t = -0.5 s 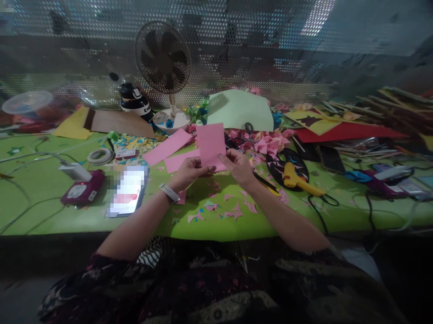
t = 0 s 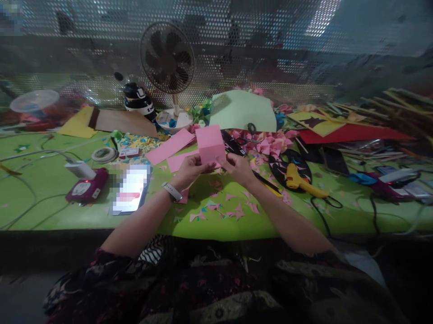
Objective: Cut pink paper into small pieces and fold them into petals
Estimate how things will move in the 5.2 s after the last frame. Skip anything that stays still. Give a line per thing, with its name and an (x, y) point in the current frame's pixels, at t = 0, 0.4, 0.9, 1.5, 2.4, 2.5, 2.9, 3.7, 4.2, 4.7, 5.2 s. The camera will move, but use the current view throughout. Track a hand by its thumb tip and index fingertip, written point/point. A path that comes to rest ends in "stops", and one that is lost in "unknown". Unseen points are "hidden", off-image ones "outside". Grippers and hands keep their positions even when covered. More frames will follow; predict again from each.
pink paper strip: (211, 147) (208, 143) (208, 150) (218, 146) (211, 149) (207, 159) (203, 154) (209, 159) (208, 162) stops
yellow and black utility knife: (269, 185) (269, 185) (269, 185) (269, 185) (269, 185) (269, 185) (269, 185) (266, 159) (243, 168) (239, 172) (238, 175)
left hand: (218, 165)/(217, 159) (216, 162)/(214, 156) (215, 167)/(210, 155) (205, 152)/(204, 146) (205, 154)/(199, 135) (206, 157)/(205, 148) (201, 150)/(196, 152) (208, 154)/(202, 156) (207, 157)/(202, 159) (208, 159)/(202, 145) (207, 160)/(201, 143)

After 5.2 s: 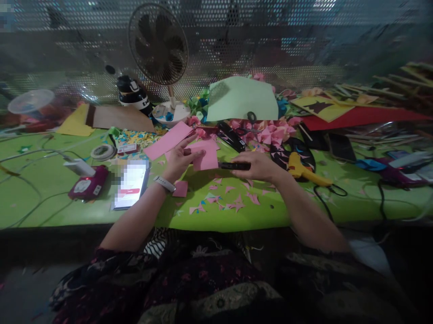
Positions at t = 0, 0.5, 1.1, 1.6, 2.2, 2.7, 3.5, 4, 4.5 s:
pink paper strip: (206, 157) (203, 154) (207, 155) (208, 157) (210, 160) (206, 138) (213, 148) stops
yellow and black utility knife: (235, 166) (235, 165) (229, 168) (222, 179) (226, 173) stops
right hand: (233, 172)/(227, 165) (232, 171)/(228, 165) (226, 173)/(222, 167) (224, 182)/(217, 177) (219, 158)/(223, 163) (228, 143)/(232, 147) (219, 152)/(222, 159) (216, 156)/(222, 161) (216, 155)/(221, 161)

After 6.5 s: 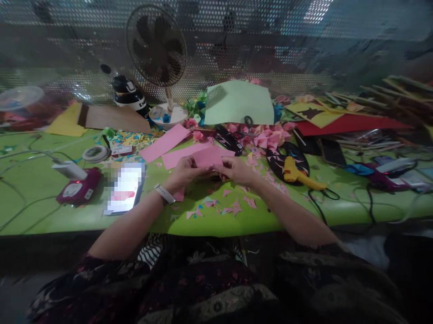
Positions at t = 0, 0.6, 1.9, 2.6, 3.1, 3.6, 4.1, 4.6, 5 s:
pink paper strip: (208, 158) (204, 158) (211, 156) (199, 152) (189, 148) (190, 148) (190, 148) (191, 149) (203, 160)
yellow and black utility knife: (221, 178) (221, 178) (221, 178) (222, 178) (223, 166) (224, 157) stops
left hand: (214, 168)/(211, 164) (213, 172)/(209, 168) (212, 165)/(207, 161) (195, 147)/(192, 153) (188, 143)/(183, 146) (185, 142)/(182, 145) (186, 143)/(183, 145) (191, 144)/(186, 147) (204, 156)/(197, 160)
right hand: (211, 168)/(221, 172) (211, 165)/(224, 171) (213, 169)/(217, 175) (220, 184)/(219, 178) (222, 173)/(217, 165) (225, 162)/(219, 152) (225, 162)/(218, 152) (222, 165)/(214, 156) (226, 163)/(217, 156)

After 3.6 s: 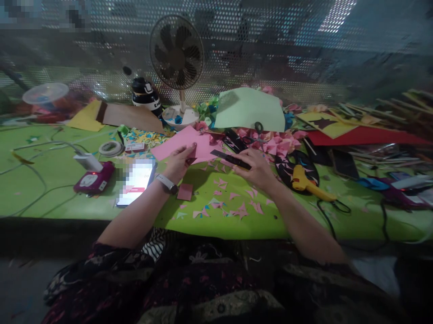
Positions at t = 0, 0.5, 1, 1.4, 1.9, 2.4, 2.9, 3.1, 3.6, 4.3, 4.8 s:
pink paper strip: (200, 149) (201, 150) (202, 150) (212, 162) (209, 159) (206, 156) (206, 155) (208, 154) (211, 157) (208, 152) (221, 168)
yellow and black utility knife: (234, 160) (234, 161) (231, 163) (233, 163) (230, 166) (228, 164) (225, 165) (223, 166) (227, 166) (223, 178) (229, 183)
left hand: (196, 143)/(193, 146) (197, 144)/(193, 146) (201, 146)/(197, 148) (214, 158)/(207, 161) (208, 149)/(204, 157) (205, 145)/(202, 152) (204, 145)/(203, 153) (204, 145)/(203, 152) (210, 149)/(207, 156) (202, 144)/(199, 153) (222, 158)/(215, 167)
right hand: (233, 165)/(228, 155) (233, 165)/(227, 155) (231, 168)/(224, 158) (234, 167)/(226, 159) (233, 169)/(222, 163) (232, 168)/(223, 161) (227, 169)/(218, 163) (227, 170)/(218, 165) (231, 169)/(224, 163) (226, 180)/(217, 177) (225, 163)/(230, 168)

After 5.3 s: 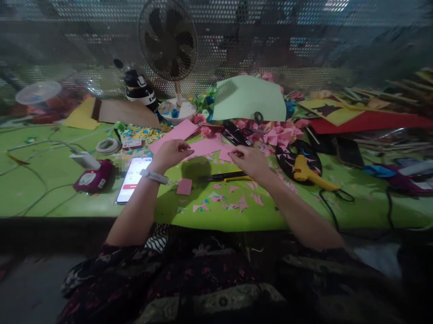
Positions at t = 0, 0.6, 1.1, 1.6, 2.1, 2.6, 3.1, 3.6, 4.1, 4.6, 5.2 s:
pink paper strip: (228, 154) (227, 154) (231, 152) (236, 149) stops
pink paper strip: (199, 148) (197, 145) (221, 134) (210, 162) (217, 134) (216, 138) (221, 140) stops
left hand: (194, 152)/(190, 151) (193, 157)/(184, 147) (213, 146)/(210, 148) (207, 144)/(208, 145) (210, 143)/(213, 142) (219, 152)/(215, 138) (220, 153)/(217, 137) (225, 161)/(223, 158) (226, 166)/(224, 159) stops
right hand: (231, 153)/(231, 155) (231, 154)/(229, 155) (222, 160)/(214, 150) (220, 174)/(210, 170) (225, 152)/(230, 157) (226, 150)/(231, 151) (228, 148)/(229, 159) (229, 148)/(234, 153) stops

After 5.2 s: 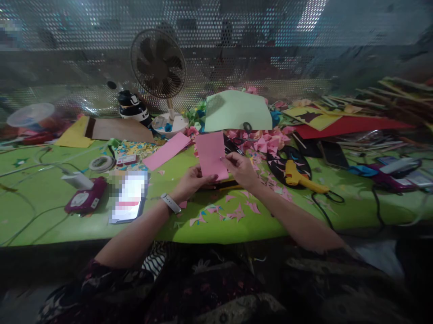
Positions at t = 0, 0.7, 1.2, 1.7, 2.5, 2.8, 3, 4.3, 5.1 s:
pink paper strip: (212, 157) (211, 156) (206, 151) (207, 155) (211, 159) (208, 157) (208, 154) (208, 167) (192, 151)
yellow and black utility knife: (225, 185) (225, 185) (225, 185) (225, 185) (225, 185) (225, 185) (225, 185) (225, 185) (224, 172)
left hand: (219, 176)/(216, 169) (218, 173)/(212, 166) (216, 177)/(210, 162) unknown
right hand: (219, 158)/(224, 164) (218, 160)/(225, 168) (213, 171)/(222, 176) (211, 175)/(218, 177) (216, 174)/(222, 175) (215, 177)/(219, 178) (221, 174)/(228, 177) (216, 177)/(223, 179) (232, 178)/(228, 172)

